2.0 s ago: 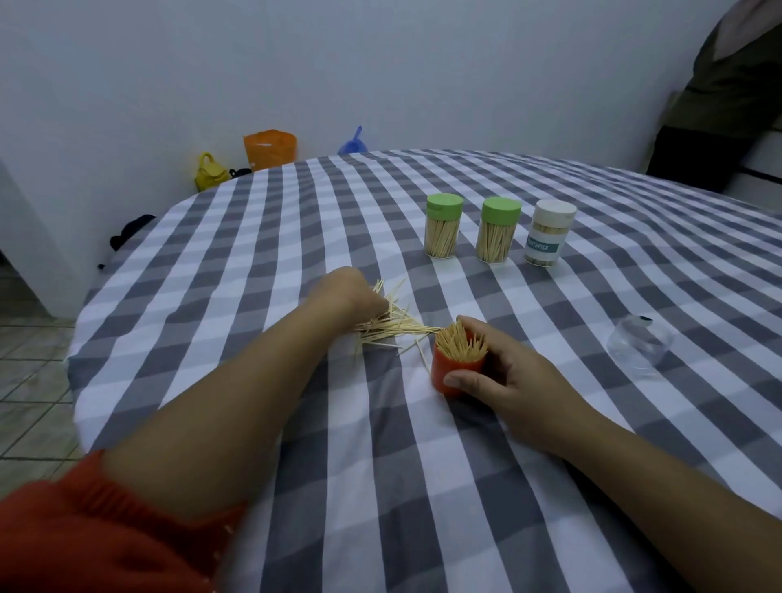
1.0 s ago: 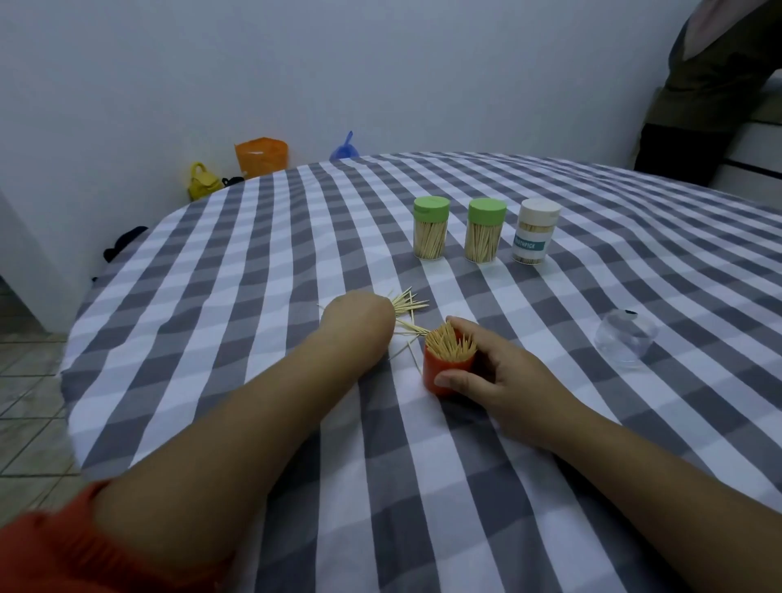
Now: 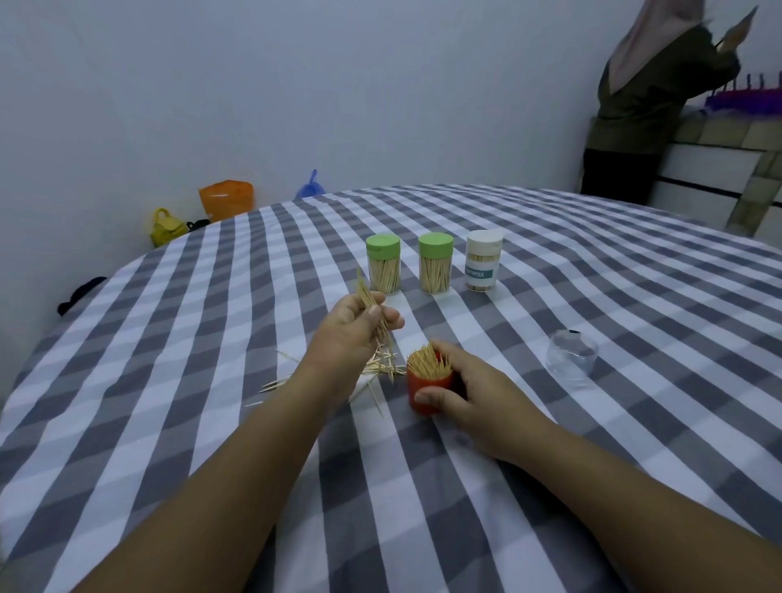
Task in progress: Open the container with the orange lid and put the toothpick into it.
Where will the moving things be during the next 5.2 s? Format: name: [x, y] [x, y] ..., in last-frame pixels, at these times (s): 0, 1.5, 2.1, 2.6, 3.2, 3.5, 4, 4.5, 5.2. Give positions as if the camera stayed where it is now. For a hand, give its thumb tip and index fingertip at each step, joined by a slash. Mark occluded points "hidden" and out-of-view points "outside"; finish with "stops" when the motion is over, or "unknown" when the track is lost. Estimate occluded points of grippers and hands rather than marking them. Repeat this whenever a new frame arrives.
orange toothpick container: [429, 385] [437, 382] [468, 378] [456, 375] [446, 378] [445, 378] [446, 378] [441, 380] [439, 382]
bunch of toothpicks: hidden hidden hidden hidden [367, 357] [376, 358] [378, 339] [375, 317] [411, 313]
left hand: [375, 306]/[388, 298] [431, 338]/[436, 316] [408, 370]/[402, 373] [401, 364]/[395, 359] [378, 375]/[370, 330] [362, 361]/[383, 348] [362, 364]/[372, 350] [376, 303]/[390, 307] [417, 299]/[442, 295]
right hand: [410, 388]/[419, 334] [418, 385]/[417, 346] [460, 387]/[455, 339] [441, 380]/[444, 330] [432, 380]/[434, 329] [432, 381]/[434, 329] [432, 381]/[434, 328] [427, 383]/[425, 335] [424, 385]/[421, 339]

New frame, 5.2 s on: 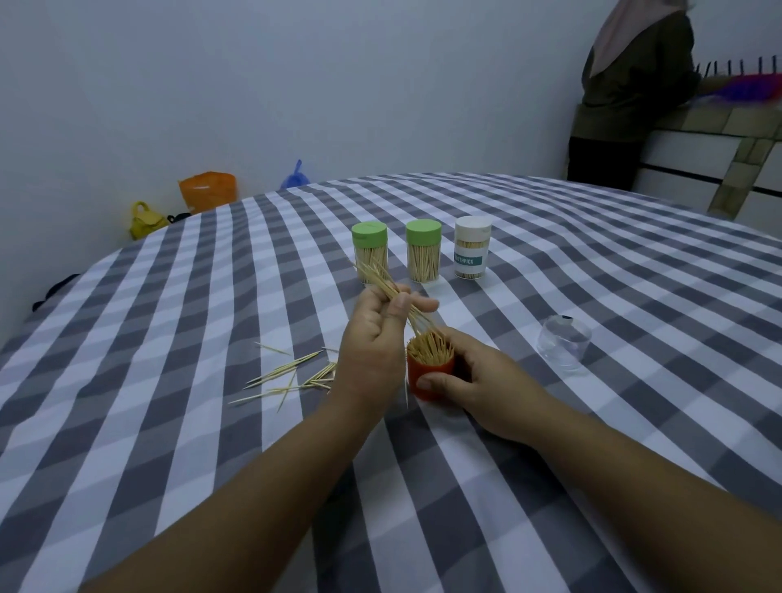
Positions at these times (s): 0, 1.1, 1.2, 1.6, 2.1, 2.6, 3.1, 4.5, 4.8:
bunch of toothpicks: [400, 301] [428, 340] hidden hidden hidden hidden hidden hidden hidden
bunch of toothpicks: hidden hidden hidden hidden [290, 369] [290, 371] [336, 364] [360, 330] [357, 317]
left hand: [405, 286]/[431, 281] [427, 304]/[446, 304] [438, 320]/[454, 330] [405, 316]/[415, 326] [262, 348]/[283, 343] [277, 401]/[286, 374] [320, 369]/[332, 367] [351, 338]/[359, 334] [362, 312]/[372, 305]

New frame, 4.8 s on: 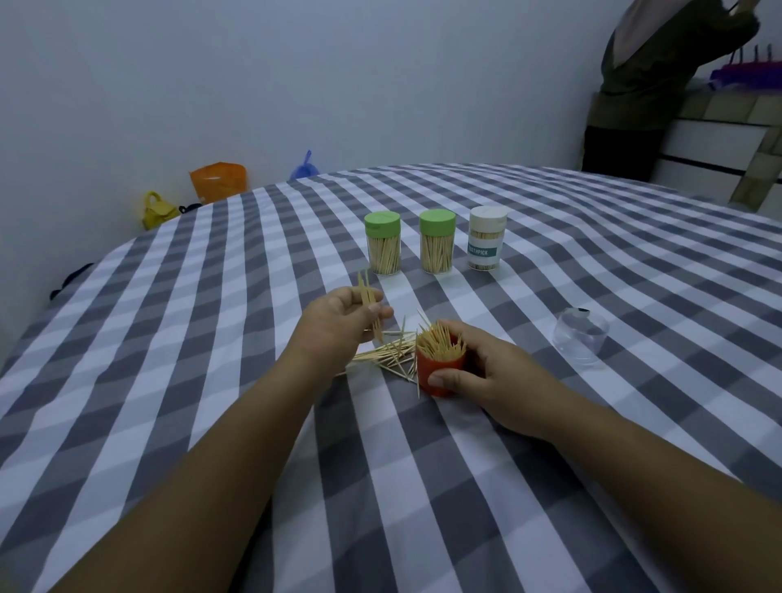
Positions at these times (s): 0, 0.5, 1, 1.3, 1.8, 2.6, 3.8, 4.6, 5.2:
orange toothpick container: [440, 368] [440, 368] [440, 368] [445, 368] [459, 361] [462, 360] [455, 362] [449, 366] [459, 367]
bunch of toothpicks: [370, 307] [412, 304] hidden hidden hidden hidden hidden hidden hidden
bunch of toothpicks: [382, 353] [382, 353] [382, 353] [382, 353] [393, 347] [415, 347] [382, 303] [444, 331] hidden
left hand: [376, 302]/[386, 295] [413, 296]/[428, 291] [424, 284]/[424, 280] [352, 376]/[359, 336] [371, 347]/[377, 343] [419, 348]/[403, 309] [385, 295]/[394, 289] [427, 289]/[452, 288] [420, 336]/[411, 316]
right hand: [426, 374]/[420, 319] [425, 373]/[418, 319] [425, 375]/[416, 320] [432, 374]/[425, 324] [447, 370]/[440, 316] [450, 368]/[447, 309] [440, 365]/[437, 308] [434, 369]/[430, 315] [445, 375]/[436, 318]

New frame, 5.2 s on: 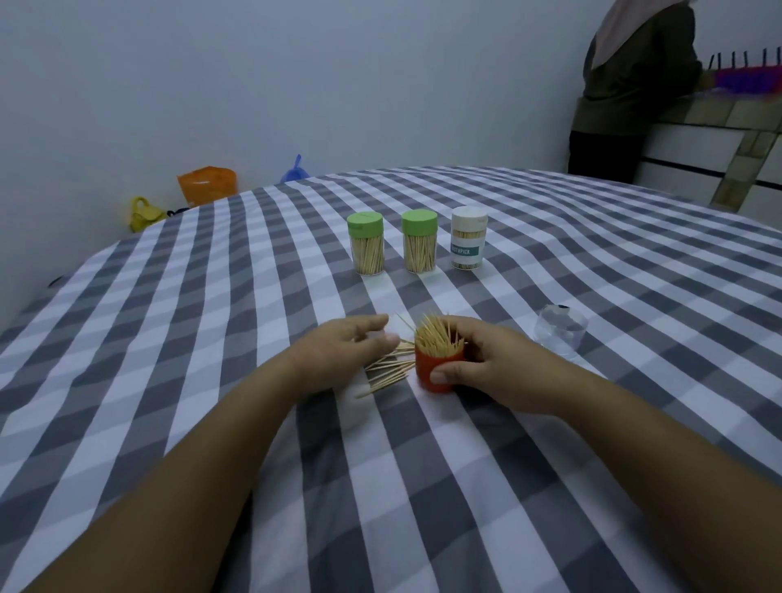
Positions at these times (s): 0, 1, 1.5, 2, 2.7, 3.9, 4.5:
orange toothpick container: [439, 364] [457, 359] [462, 355] [458, 356] [459, 354] [436, 365] [438, 366]
bunch of toothpicks: [390, 368] [390, 368] [398, 362] [399, 357] [395, 315] [392, 268] [431, 310]
left hand: [400, 334]/[393, 315] [380, 328]/[389, 329] [397, 336]/[409, 340] [392, 361]/[394, 350] [381, 324]/[385, 328] [375, 262]/[391, 250] [417, 298]/[441, 287]
right hand: [425, 372]/[416, 316] [446, 368]/[432, 320] [449, 363]/[437, 315] [447, 362]/[434, 315] [442, 360]/[436, 310] [419, 370]/[411, 315] [422, 370]/[412, 321]

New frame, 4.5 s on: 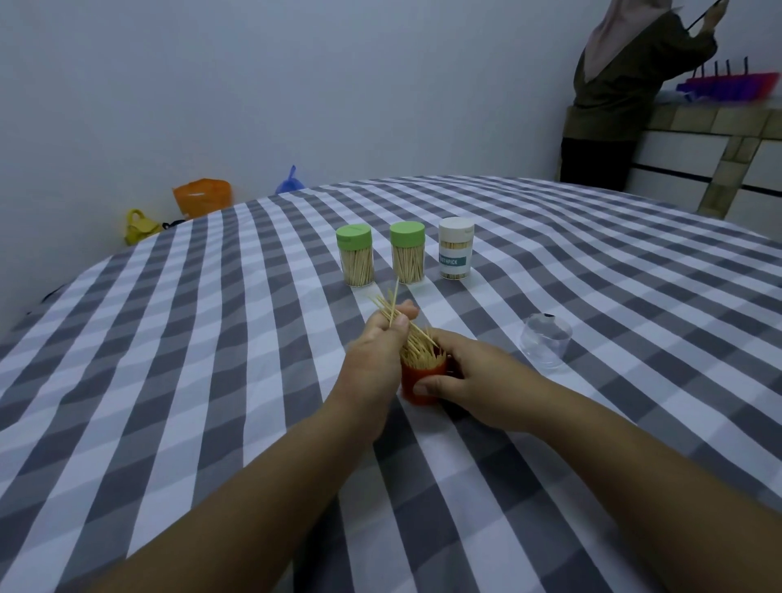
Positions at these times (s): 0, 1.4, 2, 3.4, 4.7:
orange toothpick container: [424, 377] [450, 376] [463, 371] [426, 374] [428, 374]
few toothpicks: hidden [378, 368] [400, 358] [365, 357] [427, 340]
left hand: [403, 310]/[426, 299] [346, 391]/[341, 391] [397, 360]/[408, 341] [379, 333]/[392, 317] [433, 323]/[441, 309]
right hand: [408, 381]/[399, 332] [440, 385]/[430, 333] [455, 383]/[445, 326] [410, 383]/[410, 326] [412, 383]/[407, 324]

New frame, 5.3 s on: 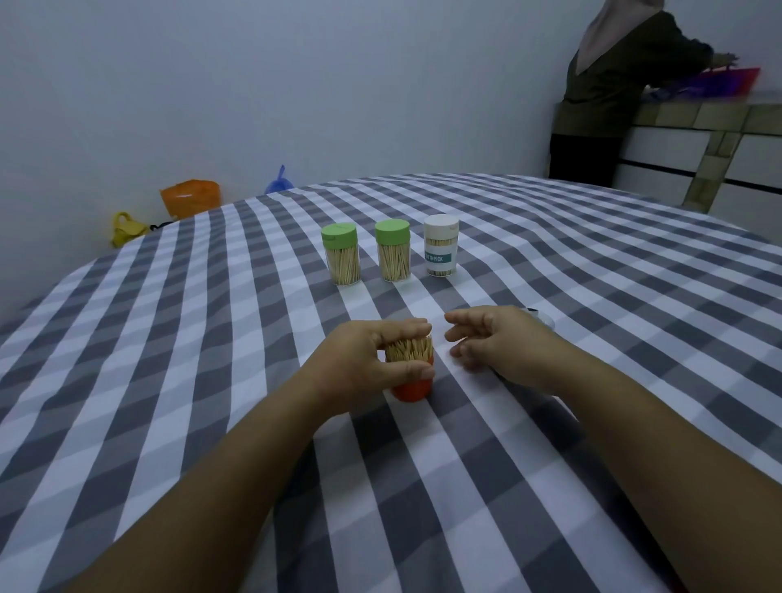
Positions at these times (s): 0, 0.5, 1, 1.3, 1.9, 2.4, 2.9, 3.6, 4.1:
clear plastic lid: [538, 319] [517, 325] [499, 331] [460, 319] [437, 320] [439, 321] [440, 322] stops
left hand: [426, 363]/[429, 316] [431, 365]/[426, 305] [437, 367]/[415, 293] [438, 375]/[414, 306] [437, 363]/[425, 313] [425, 353]/[415, 311] [422, 354]/[413, 310] [421, 348]/[413, 319] [423, 346]/[413, 321]
right hand: [462, 350]/[445, 312] [483, 306]/[470, 272] [470, 327]/[471, 291] [445, 296]/[456, 292] [440, 297]/[436, 313] [444, 298]/[436, 309] [440, 303]/[433, 312] stops

